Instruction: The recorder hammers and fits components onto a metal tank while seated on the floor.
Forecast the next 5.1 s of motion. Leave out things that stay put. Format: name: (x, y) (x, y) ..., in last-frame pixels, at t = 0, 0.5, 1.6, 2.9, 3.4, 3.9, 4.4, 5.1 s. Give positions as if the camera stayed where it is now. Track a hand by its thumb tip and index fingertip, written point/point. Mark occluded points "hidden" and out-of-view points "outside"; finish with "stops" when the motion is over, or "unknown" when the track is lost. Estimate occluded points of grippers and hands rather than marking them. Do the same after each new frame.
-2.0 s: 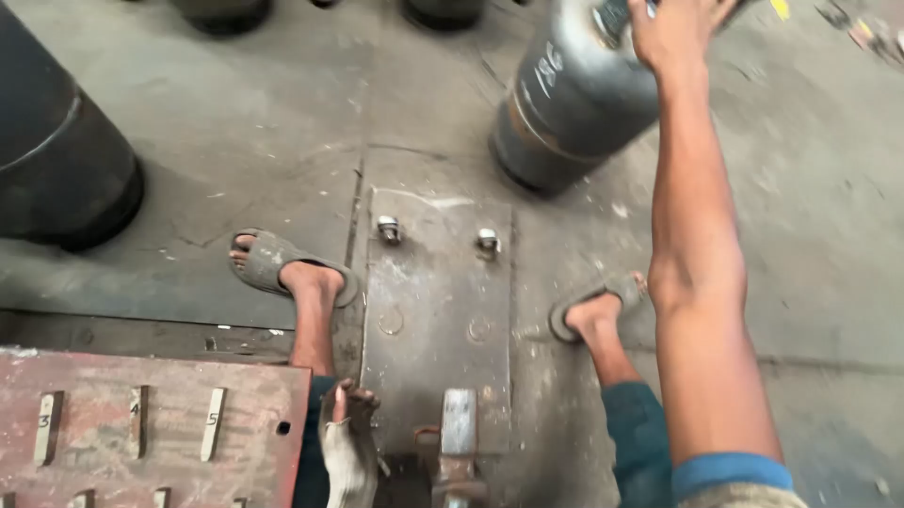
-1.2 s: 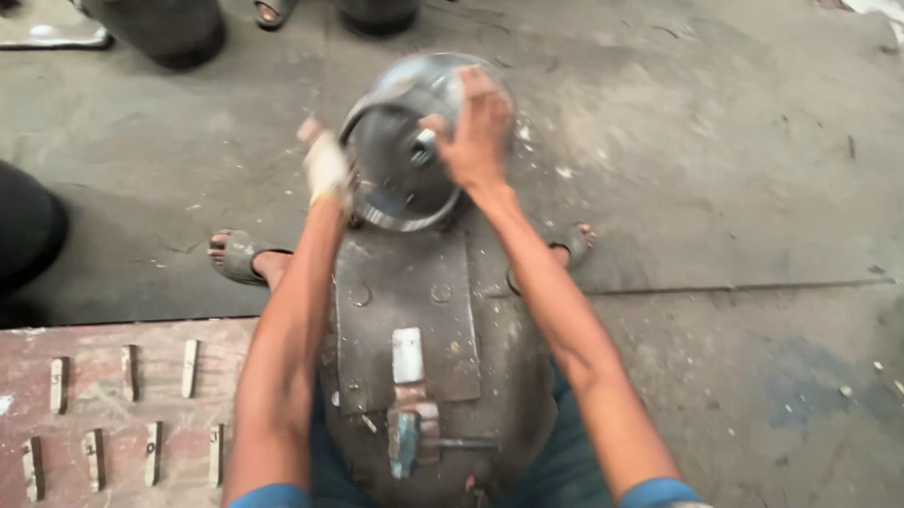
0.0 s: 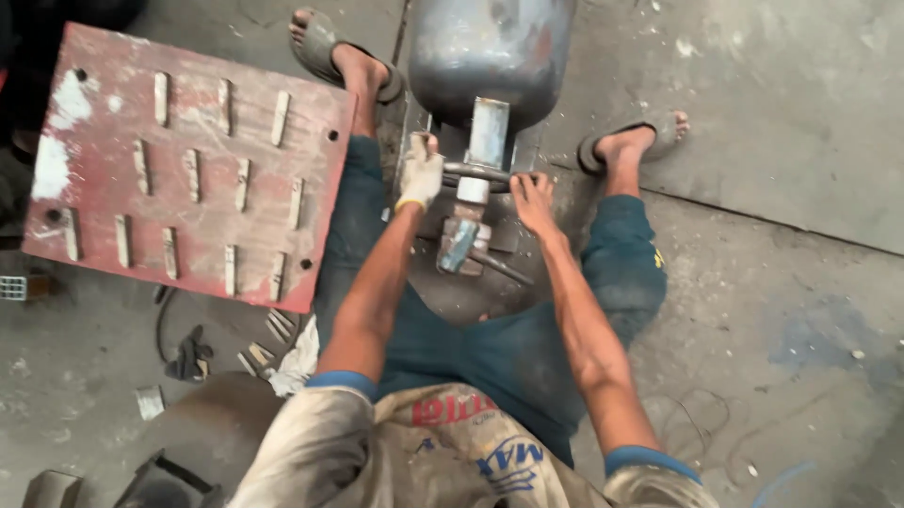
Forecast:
gray steel gas cylinder: (490, 59) (496, 41) (491, 127) (463, 141) stops
blue-headed hammer: (466, 248) (466, 248) (566, 212) (461, 302) (465, 317) (476, 285) (501, 227) (459, 249)
steel punch marked N: (277, 275) (277, 275) (277, 275) (277, 275) (278, 304) (398, 242) (489, 195) (472, 198)
left hand: (438, 145)/(429, 140) (426, 174)/(426, 172) (420, 203)/(425, 212) (376, 331)/(374, 314) (286, 321)/(269, 299) (411, 263)/(403, 239) (481, 207)/(489, 190) (466, 193)/(474, 178)
right hand: (514, 187)/(517, 177) (500, 215)/(505, 207) (503, 219)/(499, 231) (449, 305)/(454, 306) (483, 317)/(488, 322) (479, 314)/(481, 317) (524, 270)/(527, 283) (491, 270)/(496, 274)

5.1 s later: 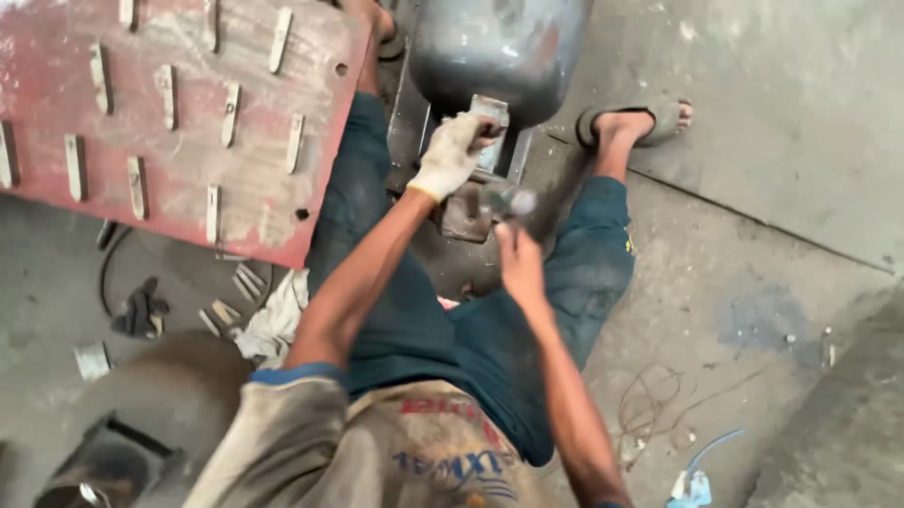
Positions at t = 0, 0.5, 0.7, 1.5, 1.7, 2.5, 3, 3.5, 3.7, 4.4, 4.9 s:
gray steel gas cylinder: (497, 54) (497, 54) (497, 54) (497, 54) (497, 54) (497, 54) (497, 54) (501, 48) (498, 33) stops
blue-headed hammer: (507, 206) (501, 202) (503, 206) (490, 204) (505, 181) (475, 207) (468, 233) (477, 232) (475, 228) (485, 214) (514, 120)
steel punch marked N: (490, 130) (287, 179) (267, 209) stops
steel punch marked H: (213, 213) (213, 213) (232, 182) (499, 115) (493, 119) (434, 138) (201, 228) (206, 213) stops
left hand: (482, 122)/(495, 106) (294, 194)/(275, 171) (272, 203)/(240, 173) (495, 123)/(497, 108) (486, 128)/(491, 112) (441, 148)/(435, 132) (206, 238)/(187, 223) (419, 92)/(412, 98) (420, 84)/(426, 105) (413, 100)/(420, 111) (418, 102)/(416, 110)
right hand: (504, 214)/(506, 217) (494, 221)/(495, 235) (496, 225)/(498, 241) (487, 224)/(488, 242) (506, 205)/(503, 217) (473, 234)/(475, 232) (465, 252)/(468, 253) (472, 246)/(477, 256) (472, 250)/(474, 260) (487, 233)/(486, 238) (514, 138)/(516, 158)

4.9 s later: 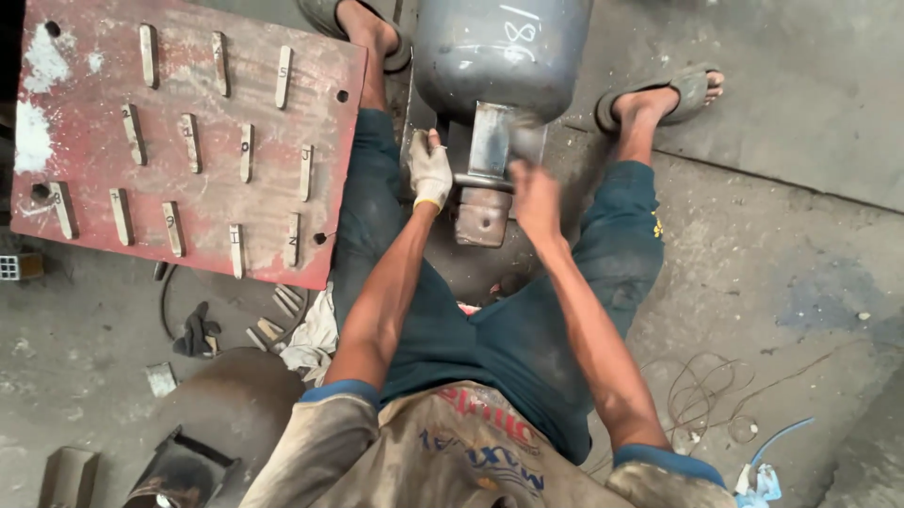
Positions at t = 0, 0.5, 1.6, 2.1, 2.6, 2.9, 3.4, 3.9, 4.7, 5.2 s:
gray steel gas cylinder: (501, 56) (492, 47) (491, 92) stops
blue-headed hammer: (525, 144) (516, 132) (516, 244) (851, 187) (582, 233) (514, 237) (500, 238) (497, 248) (725, 156) (530, 217)
steel punch marked 5: (282, 76) (282, 76) (501, 135) (500, 143) (513, 168) (425, 140) (287, 95) (302, 110) stops
steel punch marked 4: (220, 63) (220, 63) (220, 63) (220, 63) (220, 63) (220, 63) (220, 63) (249, 68) (495, 155) (479, 156)
left hand: (431, 133)/(430, 140) (432, 133)/(426, 135) (493, 151)/(494, 134) (488, 154)/(499, 140) (515, 174)/(520, 153) (439, 153)/(434, 133) (302, 102)/(281, 89) (265, 84)/(247, 68) (484, 160)/(496, 142) (482, 159)/(488, 136)
right hand: (527, 162)/(531, 180) (511, 164)/(515, 174) (514, 269)/(512, 281) (656, 191)/(640, 183) (562, 249)/(558, 270) (512, 260)/(516, 275) (500, 258)/(504, 274) (492, 272)/(491, 277) (637, 234)/(627, 221) (527, 234)/(524, 250)

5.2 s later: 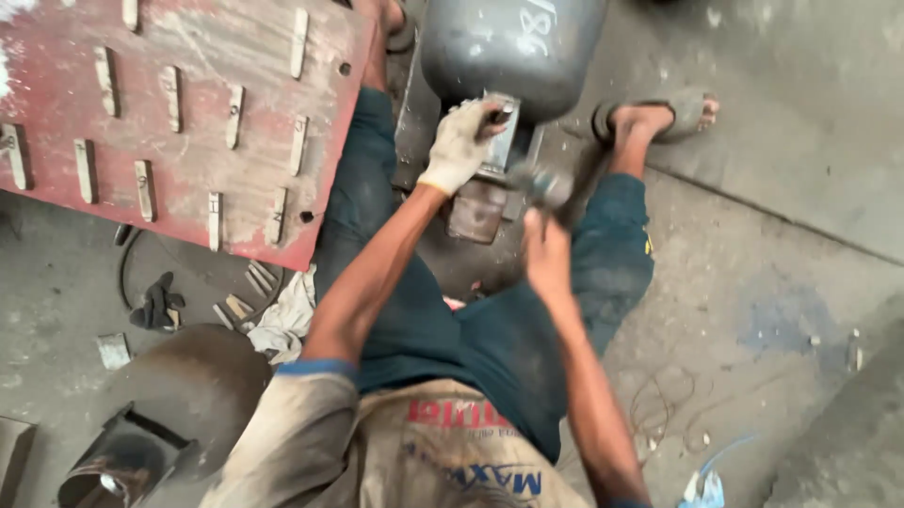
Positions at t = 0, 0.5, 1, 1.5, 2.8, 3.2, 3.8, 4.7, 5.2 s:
blue-headed hammer: (540, 188) (521, 205) (514, 221) (507, 217) (518, 213) (520, 212) (505, 213) outside (528, 191)
steel punch marked 4: (500, 113) outside outside stops
steel punch marked 3: (130, 14) outside outside (536, 93) (332, 17) (254, 1) outside stops
steel punch marked 1: (172, 99) (172, 99) (172, 99) (172, 99) (172, 99) (208, 74) (359, 69) (525, 113) (491, 99)
left hand: (496, 119)/(507, 94) outside outside (506, 113)/(520, 92) (355, 29)/outside outside (373, 86)/(368, 67) (503, 127)/(522, 109) (487, 116)/(490, 94)
right hand: (534, 205)/(528, 222) (517, 227)/(519, 234) (513, 242)/(521, 250) (506, 243)/(509, 251) (514, 234)/(518, 238) (517, 236)/(523, 251) (504, 241)/(503, 249) (758, 167)/(713, 168) (524, 217)/(516, 229)

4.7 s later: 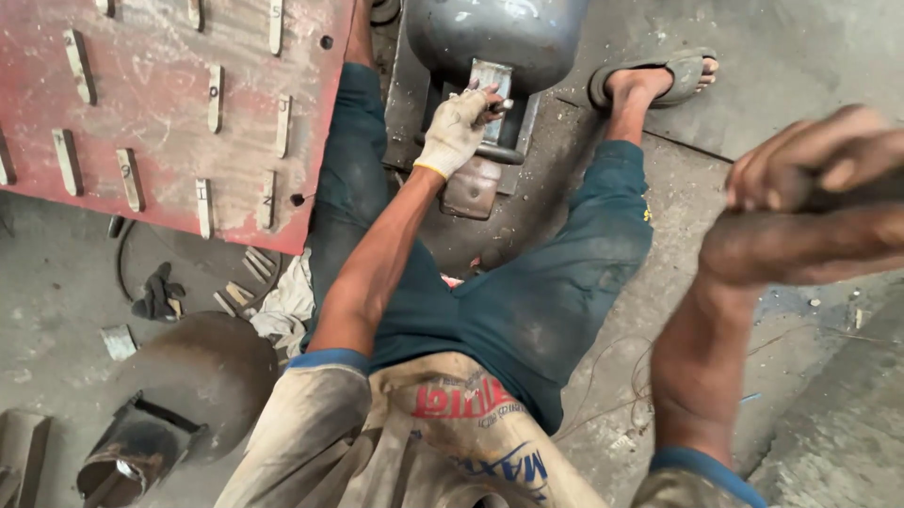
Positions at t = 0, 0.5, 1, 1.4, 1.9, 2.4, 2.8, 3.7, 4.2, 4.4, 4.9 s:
blue-headed hammer: (862, 190) (508, 182) (503, 194) (508, 191) (486, 201) (491, 194) (867, 168) (528, 179) (517, 180) (511, 182) (507, 193)
steel punch marked 1: (500, 104) (464, 92) (168, 42) (156, 62) stops
steel punch marked 8: outside outside outside (6, 108) (181, 63) (503, 103) (498, 103) outside outside stops
steel punch marked 6 or 9: (130, 179) (130, 179) (130, 179) (130, 179) (130, 179) (130, 179) (130, 179) (130, 179) (130, 179) (100, 163) (319, 153)
left hand: (481, 120)/(499, 101) (463, 109)/(465, 87) (182, 57)/(168, 43) (63, 109)/(13, 93) (186, 94)/(185, 55) (479, 117)/(501, 92) (479, 113)/(496, 100) (46, 130)/(16, 111) (130, 171)/(96, 159) (135, 169)/(100, 157) (304, 152)/(312, 120)
right hand: (720, 147)/(681, 150) (505, 209)/(499, 221) (503, 216)/(508, 233) (505, 215)/(508, 234) (486, 224)/(488, 232) (493, 215)/(496, 226) (628, 190)/(626, 138) (524, 206)/(519, 228) (512, 206)/(506, 229) (509, 207)/(504, 231) (509, 217)/(503, 240)

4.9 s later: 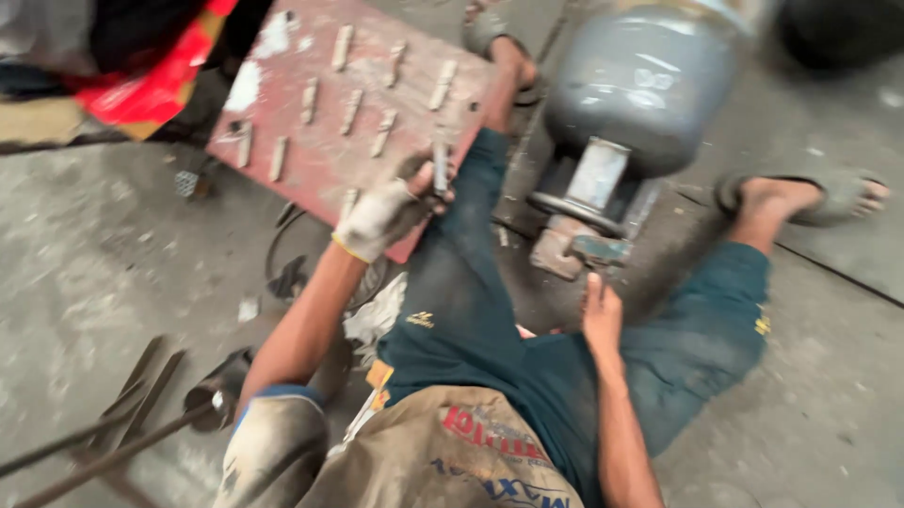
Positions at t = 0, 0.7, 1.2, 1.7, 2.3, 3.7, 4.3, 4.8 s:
blue-headed hammer: (599, 254) (601, 251) (604, 251) outside (596, 244) (567, 246) (899, 255) (573, 235)
steel punch marked 6 or 9: (441, 167) (562, 153) (612, 180) (607, 179) (546, 140) (299, 150) stops
steel punch marked J: (429, 147) (429, 147) (429, 147) (429, 147) (429, 147) (581, 154) (591, 167) (480, 144)
left hand: (431, 170)/(444, 151) (566, 173)/(570, 157) (597, 184)/(615, 171) (601, 184)/(612, 178) (541, 163)/(545, 142) (568, 168)/(587, 152) (577, 174)/(593, 164) (483, 152)/(490, 130)
right hand: (595, 277)/(585, 298) (595, 276)/(587, 294) (597, 273)/(591, 291) (859, 278)/(798, 247) (590, 265)/(586, 270) (564, 266)/(564, 278) (685, 177)/(679, 185) (580, 256)/(589, 258)

